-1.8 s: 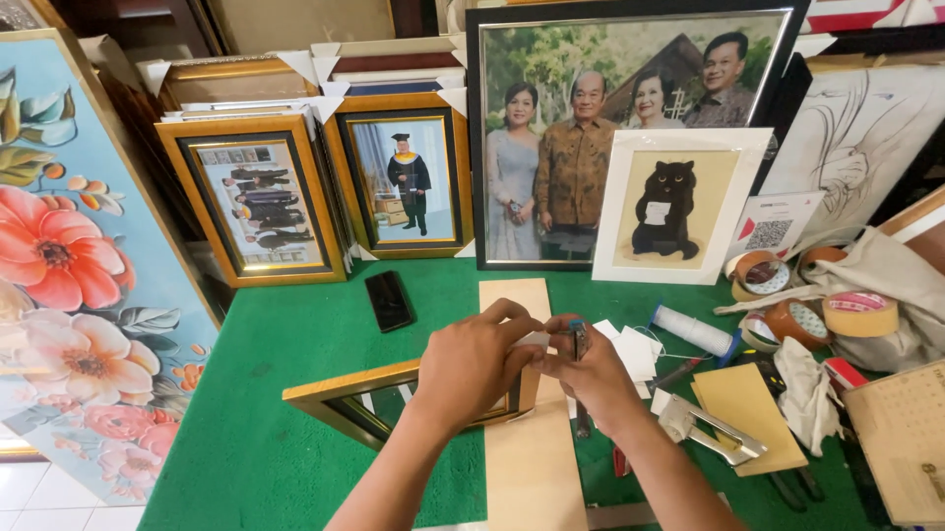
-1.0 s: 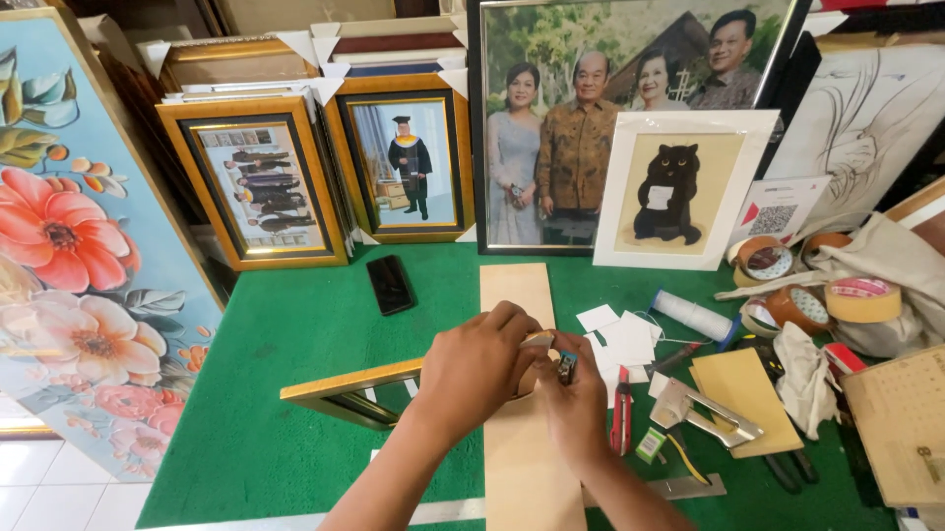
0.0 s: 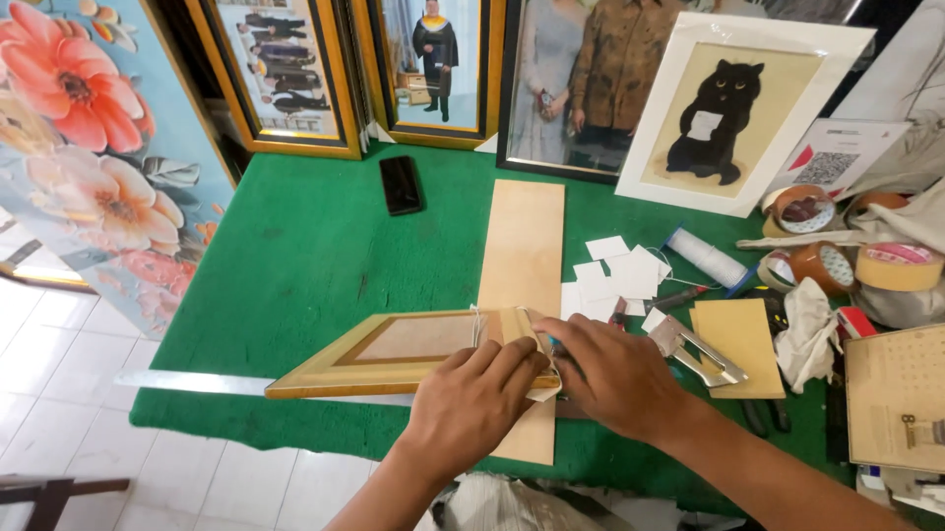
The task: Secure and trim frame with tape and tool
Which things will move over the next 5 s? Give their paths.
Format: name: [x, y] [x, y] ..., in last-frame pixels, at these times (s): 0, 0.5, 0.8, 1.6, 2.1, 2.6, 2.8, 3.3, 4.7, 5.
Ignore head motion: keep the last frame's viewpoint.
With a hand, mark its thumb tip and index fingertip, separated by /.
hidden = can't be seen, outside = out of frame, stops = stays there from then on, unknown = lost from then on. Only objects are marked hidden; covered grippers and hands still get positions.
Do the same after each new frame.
small gold picture frame: [422, 351] [421, 362] [420, 362] [415, 353] [392, 342] [384, 284] [389, 266] [389, 266] [371, 308] [372, 310]
small metal stapler with blue tip: [561, 354] hidden hidden hidden [557, 324] [557, 297] [559, 267] [547, 265] [519, 362] [517, 362]
white paper corner strip: [545, 389] [543, 405] [542, 406] [540, 398] [512, 386] [500, 293] [509, 254] [501, 278] [491, 385] [493, 385]
left hand: [539, 392]/[539, 358] [546, 406]/[541, 368] [557, 408]/[540, 329] [542, 403]/[544, 339] [506, 389]/[507, 335] [512, 302]/[501, 276] [513, 265]/[496, 250] [505, 282]/[488, 273] [473, 350]/[455, 368] [472, 349]/[453, 367]
right hand: [558, 357]/[539, 326] [534, 408]/[536, 343] [535, 410]/[535, 351] [532, 419]/[539, 353] [529, 395]/[536, 293] [525, 309]/[525, 275] [520, 271]/[526, 250] [512, 301]/[520, 240] [508, 393]/[495, 337] [505, 391]/[495, 335]

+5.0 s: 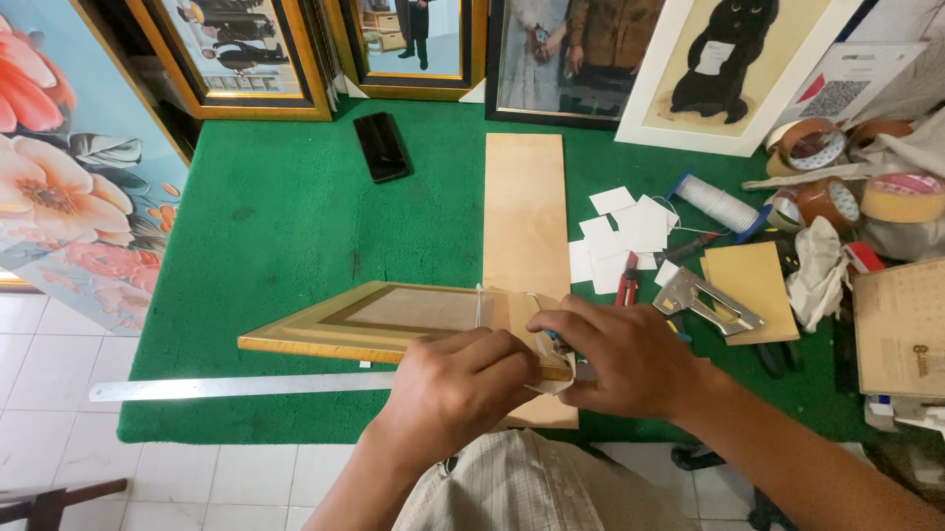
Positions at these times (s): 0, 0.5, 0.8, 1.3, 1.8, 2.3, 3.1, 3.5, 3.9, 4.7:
small gold picture frame: [411, 322] [411, 326] [410, 326] [413, 316] [405, 318] [410, 265] [444, 255] [440, 256] [443, 253] [428, 270]
small metal stapler with blue tip: [564, 351] hidden hidden hidden [562, 326] [610, 275] [604, 230] [599, 238] [587, 254] [609, 265]
white paper corner strip: [551, 386] [553, 386] [553, 387] [555, 383] [535, 373] [537, 287] [557, 229] [552, 234] [562, 230] [555, 263]
left hand: [536, 357]/[514, 378] [547, 381]/[566, 316] [546, 381]/[565, 319] [554, 377]/[569, 323] [532, 359]/[554, 294] [557, 289]/[520, 282] [556, 235]/[537, 213] [561, 238]/[520, 208] [556, 237]/[530, 206] [536, 263]/[546, 244]
right hand: [552, 383]/[537, 324] [549, 381]/[546, 328] [547, 380]/[543, 328] [546, 390]/[558, 337] [534, 402]/[542, 301] [561, 292]/[565, 263] [570, 222]/[565, 231] [569, 224]/[570, 222] [556, 240]/[559, 212] [546, 280]/[566, 238]

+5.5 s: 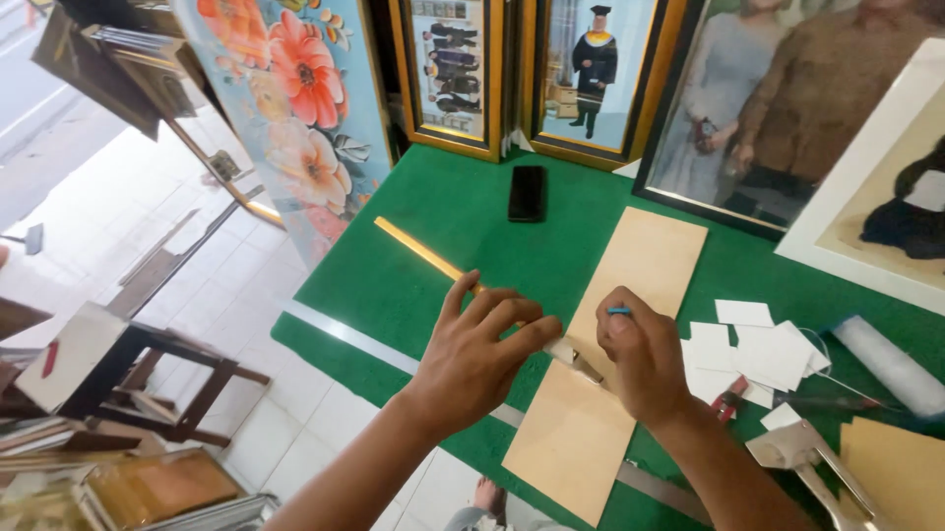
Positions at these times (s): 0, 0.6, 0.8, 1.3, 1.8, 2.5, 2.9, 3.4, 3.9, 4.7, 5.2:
small gold picture frame: [480, 294] [514, 282] [520, 279] [526, 282] [531, 280] [538, 276] [543, 292] [530, 292] [535, 283] stops
small metal stapler with blue tip: [620, 319] [578, 343] [583, 339] [581, 343] hidden hidden [632, 293] [602, 298] [578, 335] hidden hidden
white paper corner strip: [563, 350] [570, 351] [575, 348] [575, 348] [574, 341] [580, 338] [578, 347] [570, 352] [572, 342] stops
left hand: [536, 337]/[563, 325] [551, 336]/[566, 331] [554, 333]/[569, 329] [562, 340]/[571, 328] [558, 337]/[589, 301] [567, 331]/[593, 300] [555, 338]/[562, 328] [547, 345]/[557, 334] [563, 342]/[581, 298] [565, 336]/[587, 306] [568, 337]/[588, 312]
right hand: [613, 314]/[604, 338] [559, 359]/[557, 312] [563, 354]/[561, 311] [564, 353]/[560, 313] [564, 348]/[566, 317] [566, 340]/[573, 320] [630, 294]/[614, 309] [599, 302]/[588, 312] [566, 358]/[563, 317] [571, 352]/[570, 325] [576, 349]/[572, 331]

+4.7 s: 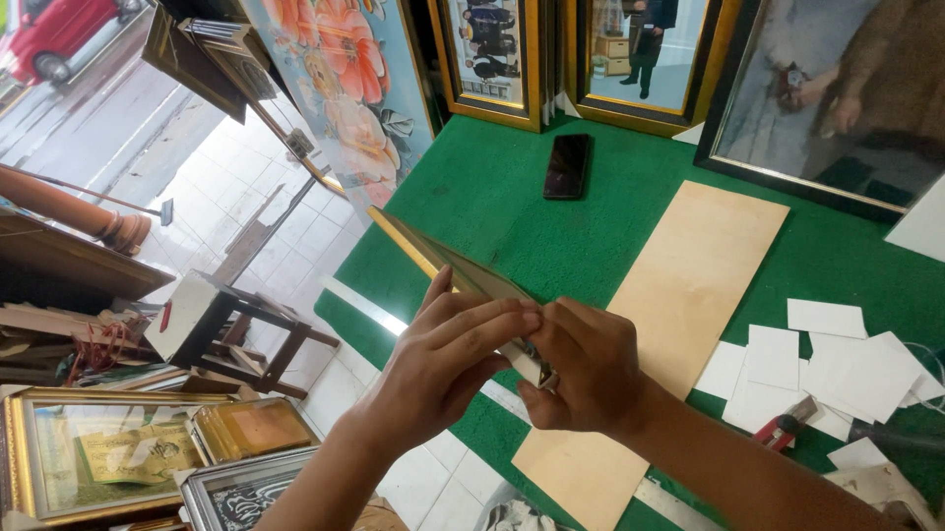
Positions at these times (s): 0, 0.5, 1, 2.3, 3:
small gold picture frame: [470, 288] [468, 289] [434, 302] [450, 224] [484, 234]
small metal stapler with blue tip: hidden hidden [613, 356] [751, 443] [761, 358]
left hand: [501, 358]/[530, 323] [505, 358]/[532, 330] [494, 351]/[482, 289] [527, 197]/[499, 176] [566, 236]/[534, 217]
right hand: [519, 373]/[529, 338] [521, 371]/[530, 346] [541, 364]/[569, 296] [754, 374]/[780, 384] [711, 356]/[769, 365]

